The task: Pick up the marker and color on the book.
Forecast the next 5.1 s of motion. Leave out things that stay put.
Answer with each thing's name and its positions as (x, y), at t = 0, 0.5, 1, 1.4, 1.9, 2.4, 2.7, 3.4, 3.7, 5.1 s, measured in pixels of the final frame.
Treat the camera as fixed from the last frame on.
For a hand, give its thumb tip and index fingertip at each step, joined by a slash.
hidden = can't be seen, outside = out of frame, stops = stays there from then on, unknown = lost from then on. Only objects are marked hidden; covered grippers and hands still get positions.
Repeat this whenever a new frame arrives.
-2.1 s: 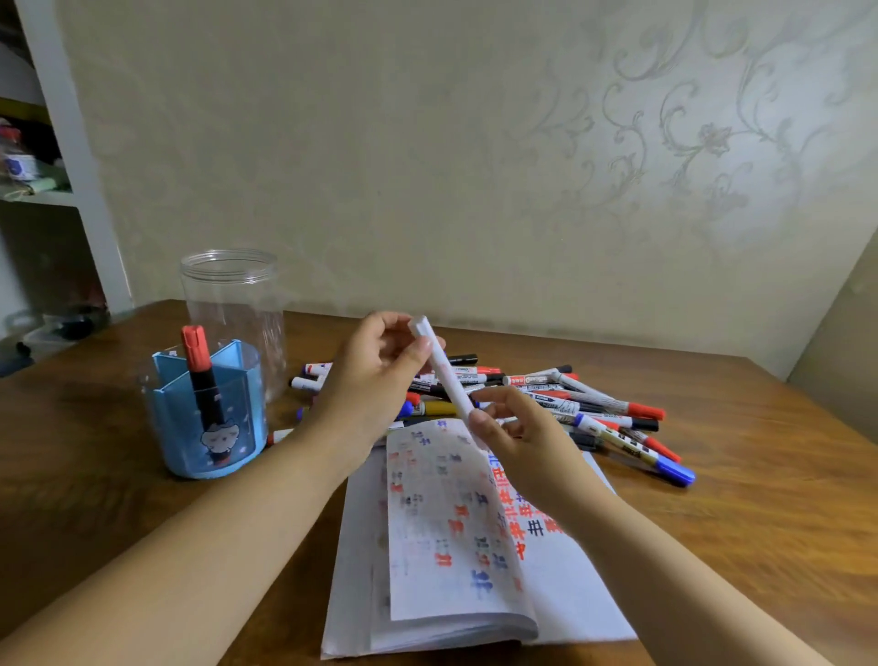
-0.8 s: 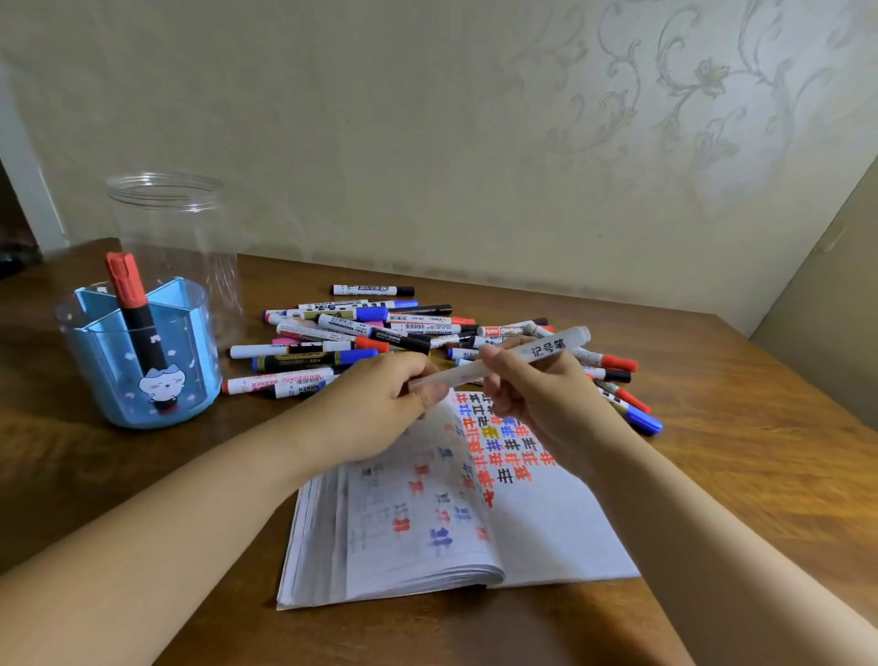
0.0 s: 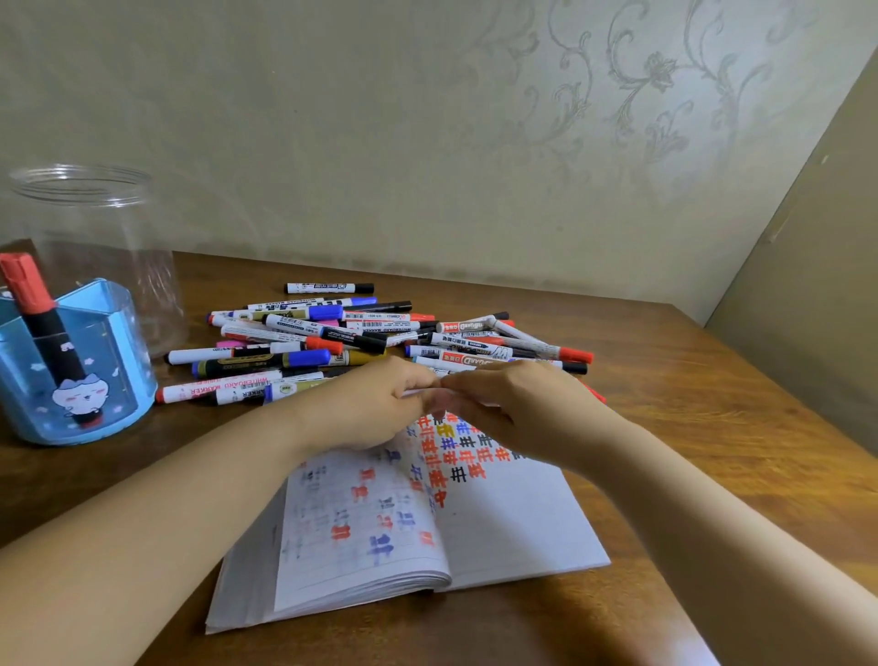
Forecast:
all-white marker: (436, 394) (435, 394) (428, 398) (482, 411) (547, 408) (536, 448) (541, 456) (542, 456) (541, 456) (549, 447)
left hand: (461, 388)/(446, 419) (450, 398)/(440, 421) (440, 405)/(429, 434) (411, 394)/(406, 409) (411, 441)/(405, 446) (416, 451)/(416, 445) (408, 458)/(409, 456) (405, 462)/(406, 456) (404, 463)/(405, 456) (404, 457)/(410, 451)
right hand: (438, 396)/(419, 386) (427, 411)/(440, 404) (420, 419)/(417, 415) (461, 412)/(449, 349) (505, 431)/(483, 413) (464, 431)/(457, 470) (447, 458)/(472, 476) (450, 465)/(482, 487) (449, 461)/(479, 483) (466, 432)/(493, 460)

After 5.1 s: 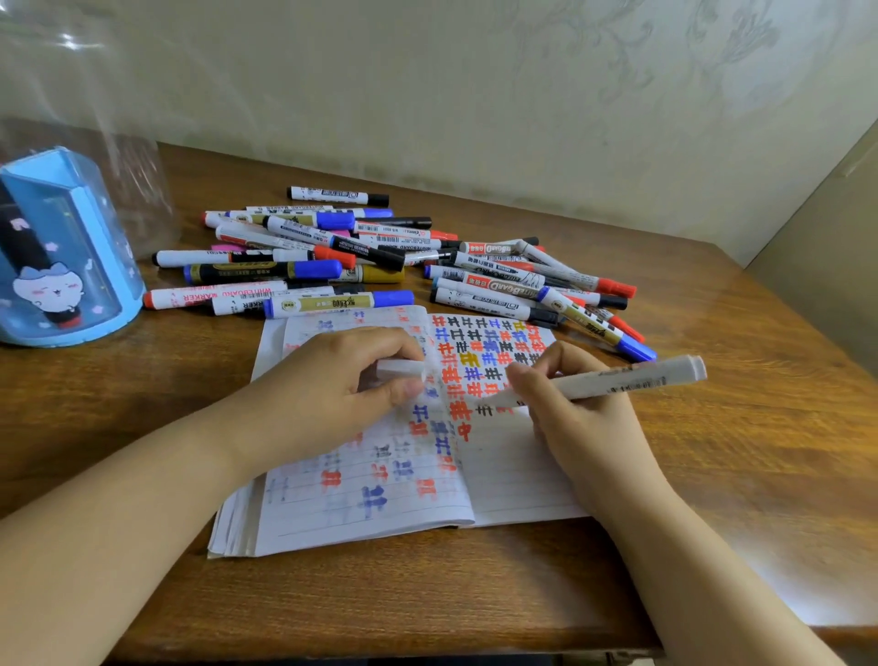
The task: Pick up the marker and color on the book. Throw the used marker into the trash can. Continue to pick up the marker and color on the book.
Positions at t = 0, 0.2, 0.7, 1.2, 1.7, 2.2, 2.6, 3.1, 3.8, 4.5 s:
all-white marker: (590, 384) (605, 351) (519, 310) (485, 308) outside hidden hidden hidden hidden hidden
white marker with black cap: (494, 305) (494, 305) (494, 305) (494, 305) (494, 305) (494, 305) (494, 305) (494, 305) (494, 305) (462, 269)
left hand: (430, 384)/(437, 378) (440, 354)/(450, 348) (428, 345)/(440, 334) (417, 319)/(431, 325) outside unknown
right hand: (502, 361)/(531, 394) (518, 320)/(533, 350) (461, 289)/(491, 313) (431, 277)/(456, 313) outside unknown

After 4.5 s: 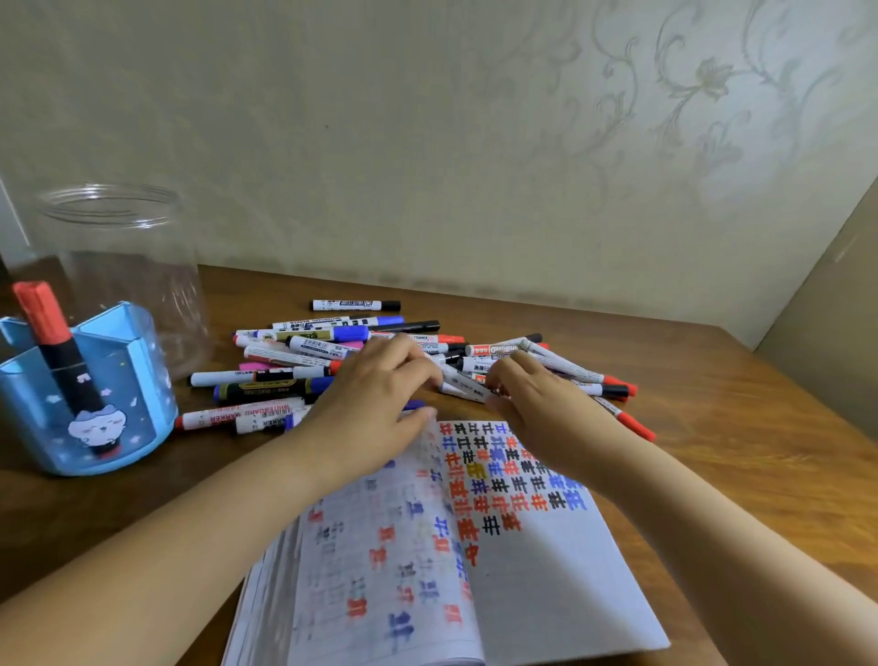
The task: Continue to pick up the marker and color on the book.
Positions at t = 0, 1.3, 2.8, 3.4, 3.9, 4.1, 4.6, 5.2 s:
white marker with black cap: (464, 383) (403, 409) (577, 506) (576, 517) (581, 515) (578, 516) (571, 410) (570, 384)
left hand: (434, 410)/(443, 382) (400, 405)/(404, 399) (475, 533)/(474, 532) (467, 525)/(483, 530) (465, 524)/(483, 527) (462, 525)/(482, 528) (436, 405)/(444, 393) (468, 399)/(468, 396)
right hand: (483, 388)/(485, 381) (512, 419)/(478, 384) (497, 506)/(531, 534) (498, 515)/(535, 545) (500, 509)/(533, 542) (500, 521)/(536, 546) (518, 399)/(514, 424) (531, 372)/(526, 397)

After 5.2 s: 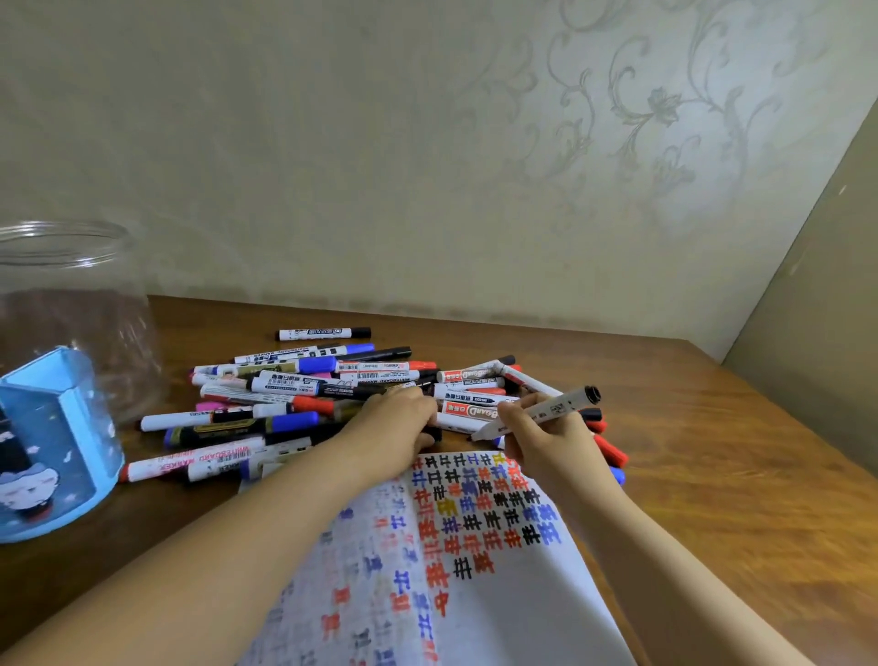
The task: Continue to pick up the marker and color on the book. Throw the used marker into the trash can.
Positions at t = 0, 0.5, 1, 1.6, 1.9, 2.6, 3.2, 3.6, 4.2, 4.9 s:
white marker with black cap: (539, 412) (546, 433) (502, 457) (496, 459) (469, 457) hidden hidden hidden hidden hidden
black and gold marker with blue cap: (241, 430) (241, 430) (241, 430) (241, 430) (241, 430) (241, 430) (241, 430) (241, 430) (241, 430) (280, 402)
left hand: (439, 430)/(438, 427) (381, 436)/(406, 408) (349, 446)/(364, 428) (391, 497)/(401, 484) (370, 483)/(381, 470) unknown
right hand: (500, 401)/(496, 427) (491, 408)/(496, 441) (439, 433)/(444, 469) (446, 437)/(430, 469) (422, 449)/(403, 476) unknown

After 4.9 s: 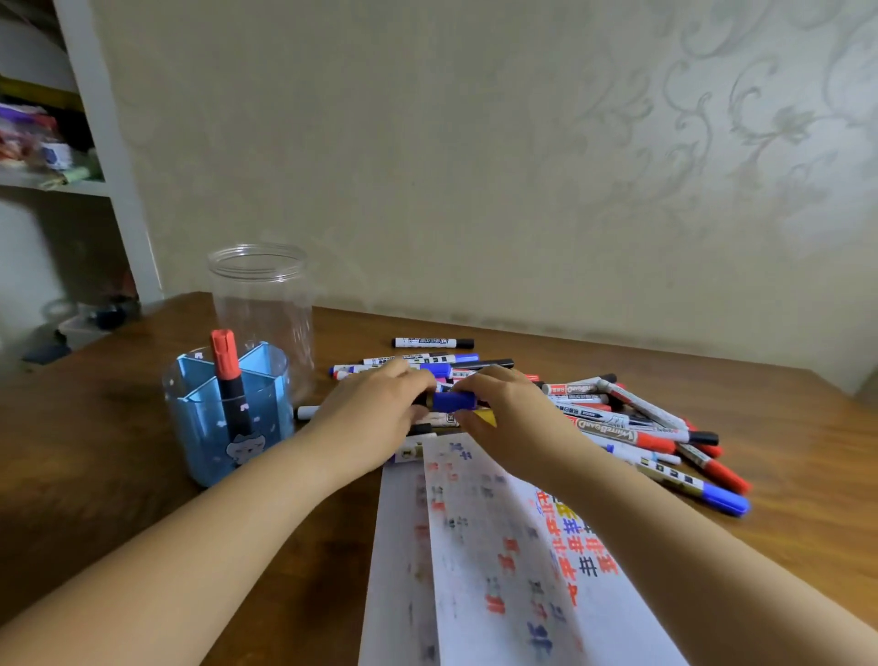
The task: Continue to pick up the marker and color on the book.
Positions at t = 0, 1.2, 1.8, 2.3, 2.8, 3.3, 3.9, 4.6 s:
black and gold marker with blue cap: (428, 400) (491, 430) (582, 447) (730, 563) (692, 577) (689, 585) (690, 582) (717, 486)
left hand: (432, 396)/(445, 376) (491, 429)/(501, 403) (557, 455)/(563, 417) (557, 553)/(579, 558) (554, 547)/(590, 554) (555, 551)/(586, 554) (549, 549)/(586, 551) (530, 478)/(542, 459)
right hand: (455, 402)/(445, 380) (548, 448)/(535, 423) (582, 447)/(594, 457) (642, 548)/(653, 558) (603, 553)/(633, 580) (597, 558)/(629, 586) (606, 562)/(633, 586) (633, 469)/(653, 494)

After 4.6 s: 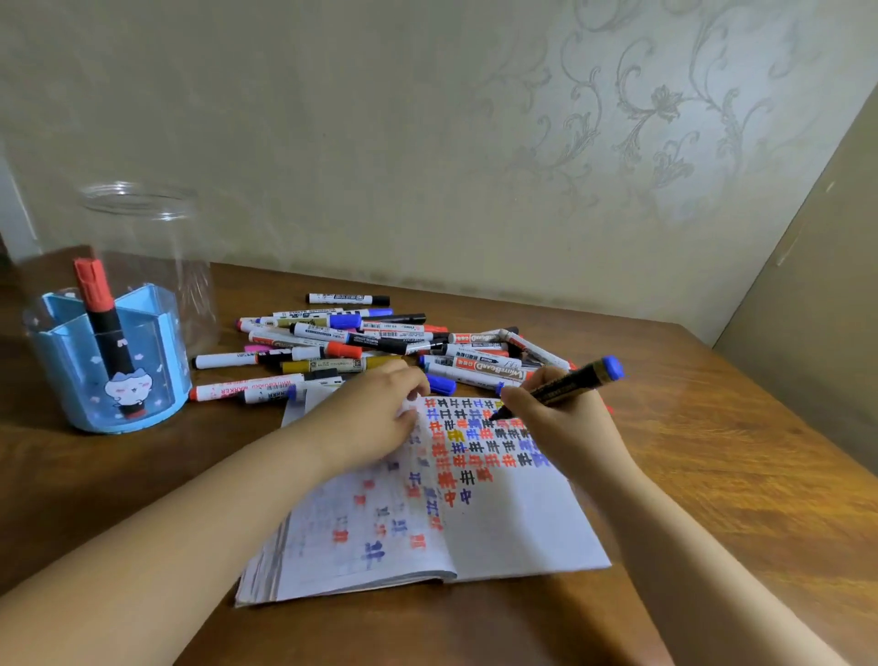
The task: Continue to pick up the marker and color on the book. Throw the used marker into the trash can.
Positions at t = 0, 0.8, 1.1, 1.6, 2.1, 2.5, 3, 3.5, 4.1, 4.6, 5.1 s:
black and gold marker with blue cap: (557, 390) (537, 345) (521, 349) (491, 349) (440, 349) outside hidden hidden hidden hidden hidden
white marker with blue end: (466, 376) (466, 376) (466, 376) (466, 376) (466, 376) (466, 376) (466, 376) (466, 376) (466, 376) (460, 375) (458, 358)
left hand: (419, 404)/(432, 389) (429, 344)/(439, 329) (408, 366)/(414, 347) (418, 384)/(431, 365) (391, 374)/(403, 362) outside unknown
right hand: (503, 389)/(517, 407) (487, 339)/(496, 350) (479, 340)/(481, 349) (450, 340)/(452, 366) (411, 342)/(406, 372) (17, 488)/(1, 498) unknown

